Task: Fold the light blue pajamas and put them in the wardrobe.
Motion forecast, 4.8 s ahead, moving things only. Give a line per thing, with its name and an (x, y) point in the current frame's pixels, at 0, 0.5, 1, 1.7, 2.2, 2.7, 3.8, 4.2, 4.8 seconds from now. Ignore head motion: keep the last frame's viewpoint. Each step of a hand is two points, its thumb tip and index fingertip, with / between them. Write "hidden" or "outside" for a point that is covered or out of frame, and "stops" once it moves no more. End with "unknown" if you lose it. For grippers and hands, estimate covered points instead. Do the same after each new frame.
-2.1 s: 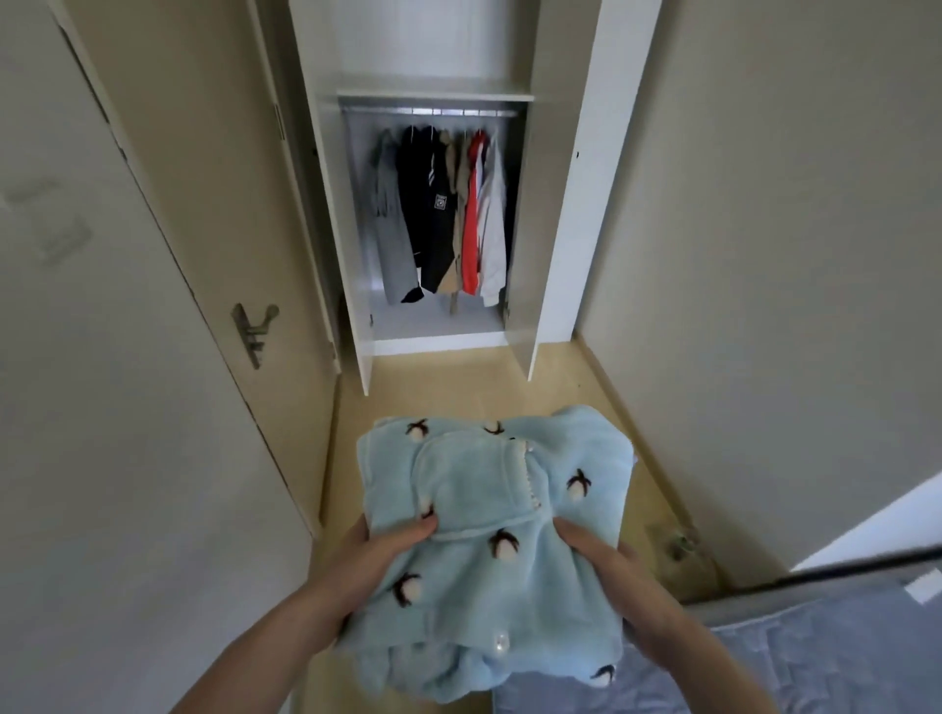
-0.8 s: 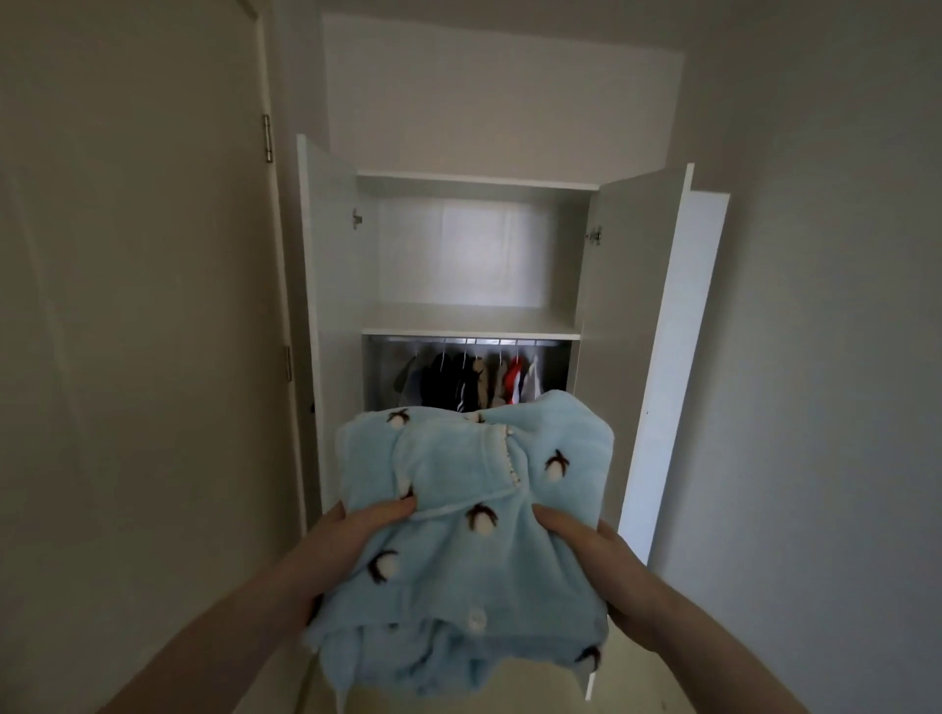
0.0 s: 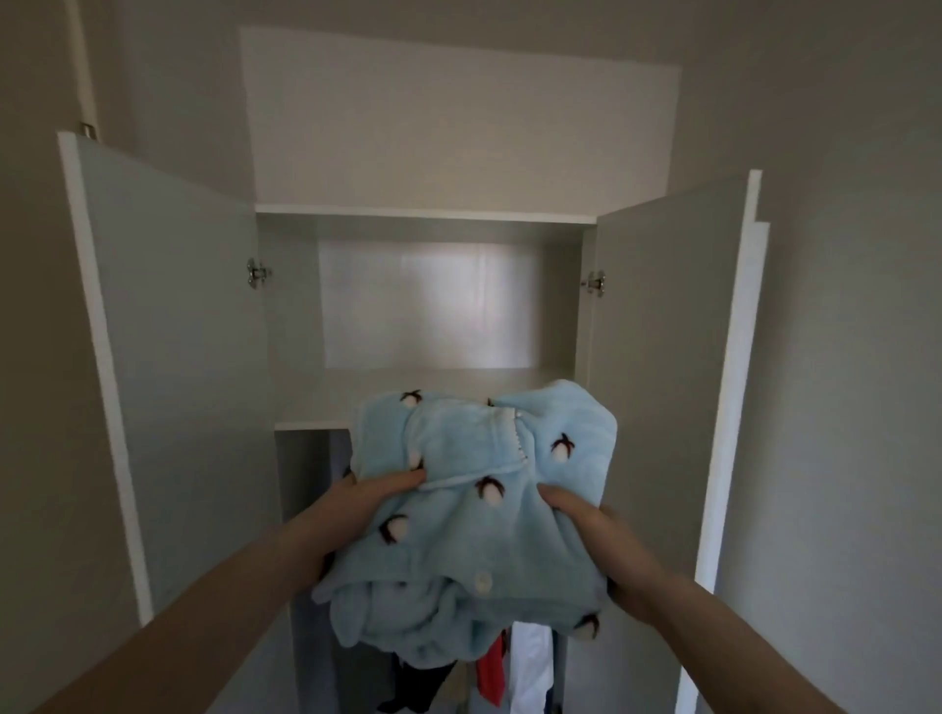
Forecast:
light blue pajama top: (471, 518) (399, 380) (388, 341) (395, 344) (386, 347) (379, 343) (381, 343) stops
left hand: (428, 467)/(422, 464) (378, 360)/(377, 376) (373, 324)/(371, 340) (378, 354)/(354, 345) (380, 391)/(359, 365) (373, 382)/(351, 364) (367, 377)/(342, 360) (370, 394)/(350, 386) (375, 396)/(359, 391)
right hand: (539, 489)/(534, 485) (448, 376)/(447, 386) (429, 343)/(426, 356) (418, 369)/(429, 352) (399, 381)/(409, 363) (390, 374)/(402, 357) (394, 373)/(410, 357) (398, 390)/(411, 373) (400, 396)/(408, 389)

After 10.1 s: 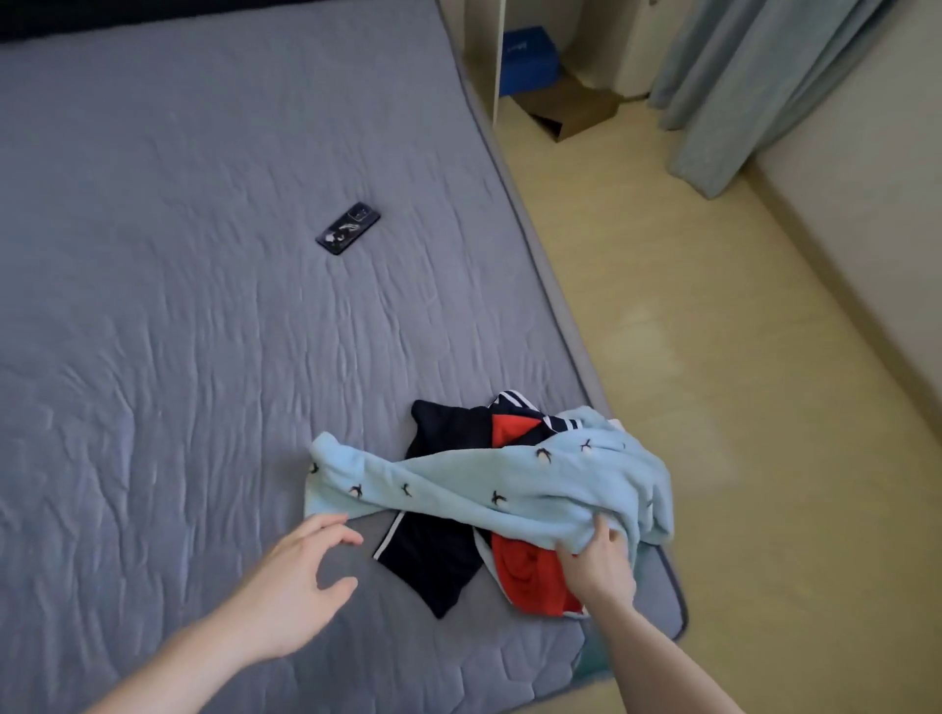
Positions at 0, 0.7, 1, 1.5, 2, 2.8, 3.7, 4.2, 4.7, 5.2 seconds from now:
light blue pajama pants: (530, 486) (579, 490) (543, 611) outside outside outside outside outside outside outside
navy and red garment with white stripes: (468, 537) (468, 537) (434, 506) outside stops
left hand: (356, 573)/(364, 540) (368, 687)/(388, 610) outside/(314, 697) outside unknown
right hand: (562, 535)/(597, 509) (725, 459)/(716, 514) unknown

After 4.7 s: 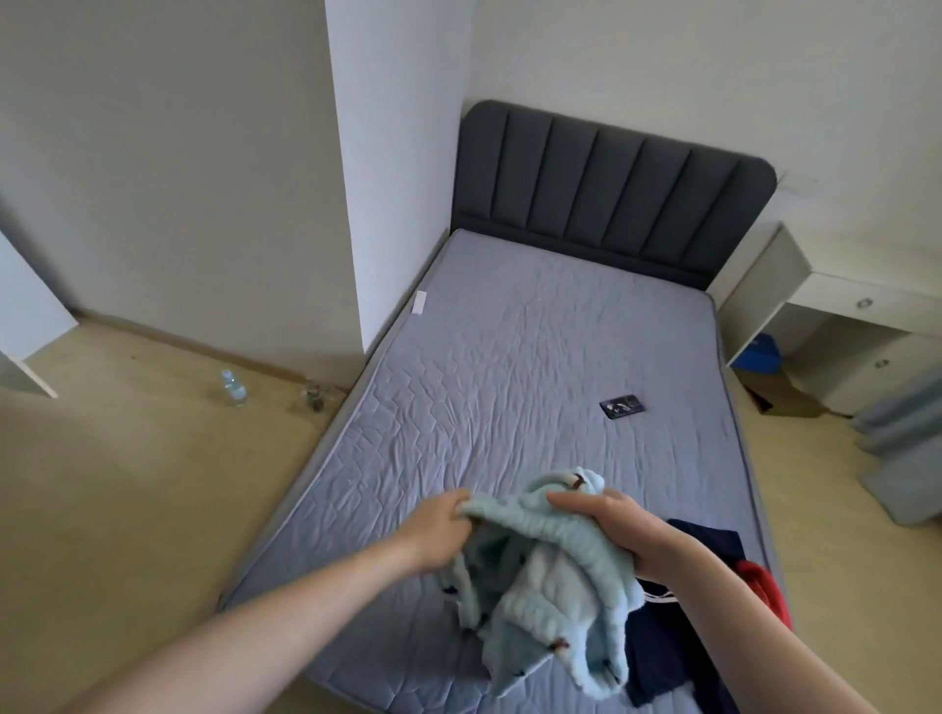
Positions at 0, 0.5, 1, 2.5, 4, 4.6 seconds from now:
light blue pajama pants: (542, 581) (455, 546) (458, 512) (534, 313) (485, 541) (486, 556)
left hand: (464, 522)/(476, 527) (515, 436)/(522, 442) (459, 396)/(474, 366) (411, 102)/(405, 118) (410, 651)/(423, 645) (445, 682)/(432, 662)
right hand: (543, 499)/(546, 510) (438, 609)/(465, 522) (426, 566)/(471, 483) (720, 165)/(697, 140) (576, 681)/(558, 664) outside

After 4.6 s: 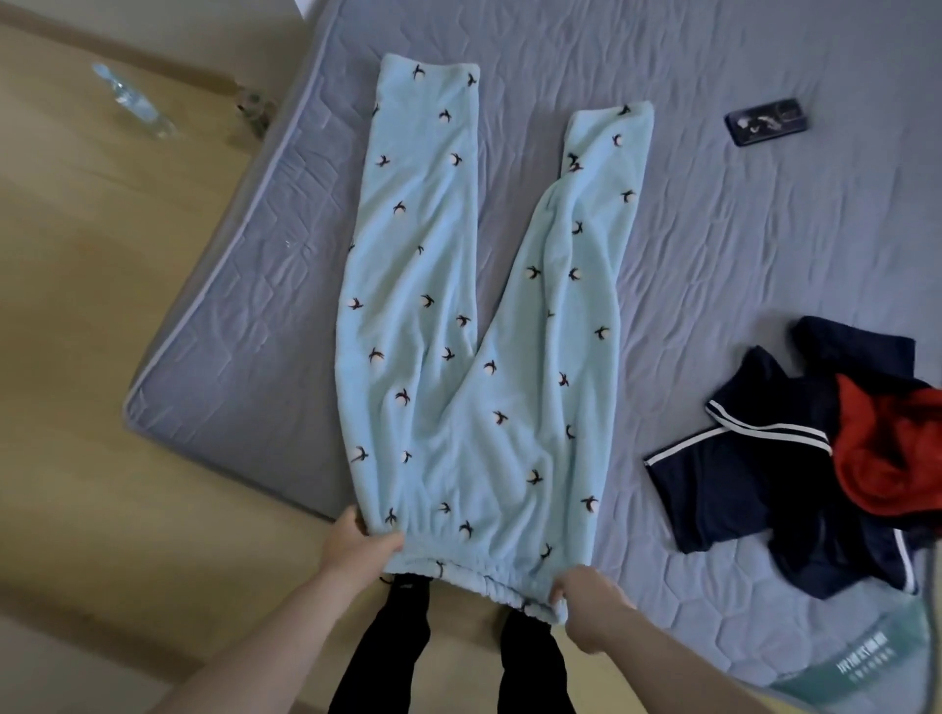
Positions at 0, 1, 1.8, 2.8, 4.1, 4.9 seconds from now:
light blue pajama pants: (486, 368) (550, 369) (537, 330) (561, 321) (559, 360) (559, 372)
left hand: (401, 543)/(387, 512) (569, 566)/(561, 526) (532, 232)/(494, 229) (555, 220)/(505, 228) (522, 369)/(496, 354) (481, 557)/(471, 550)
right hand: (567, 615)/(551, 596) (655, 506)/(631, 494) (538, 360)/(556, 338) (593, 359)/(602, 348) (605, 405)/(608, 418) (544, 556)/(555, 552)

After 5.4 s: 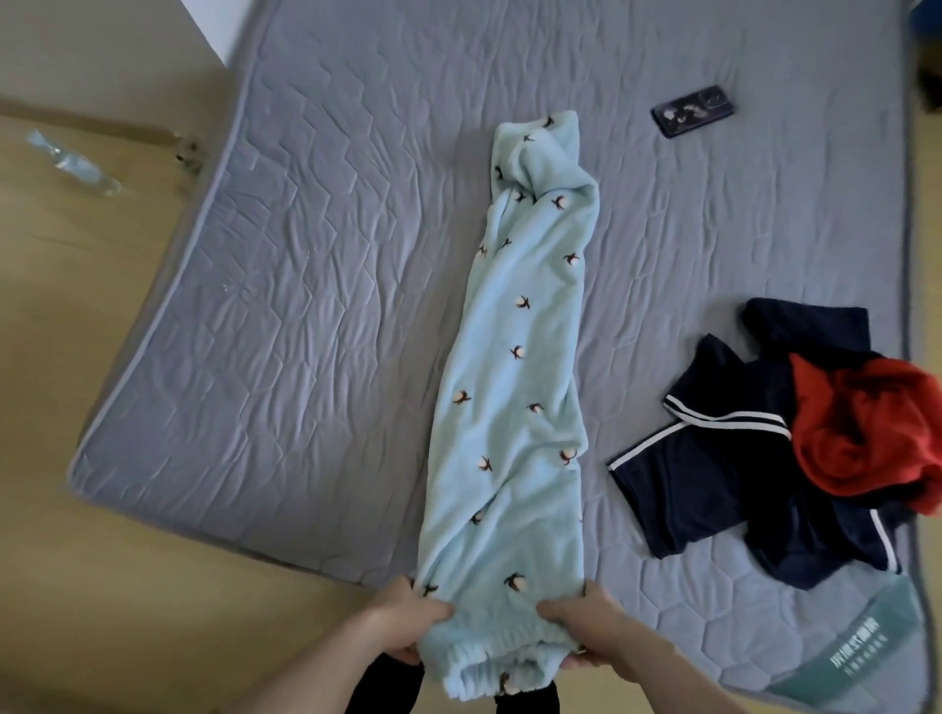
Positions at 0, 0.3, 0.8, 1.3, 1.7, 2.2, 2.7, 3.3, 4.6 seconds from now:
light blue pajama pants: (511, 405) (520, 340) (521, 303) (526, 310) (511, 391) (493, 432) (501, 328) (499, 330) (495, 467)
left hand: (456, 609)/(433, 591) (462, 447)/(438, 437) (450, 353)/(430, 344) (475, 387)/(454, 398) (447, 495)/(414, 492) (438, 487)/(421, 508) (440, 261)/(441, 286) (480, 366)/(469, 382) (476, 443)/(456, 418)
right hand: (536, 615)/(550, 603) (566, 456)/(583, 451) (583, 348)/(609, 349) (547, 402)/(563, 418) (534, 518)/(557, 520) (548, 504)/(567, 535) (574, 294)/(590, 305) (506, 390)/(524, 406) (542, 470)/(562, 460)

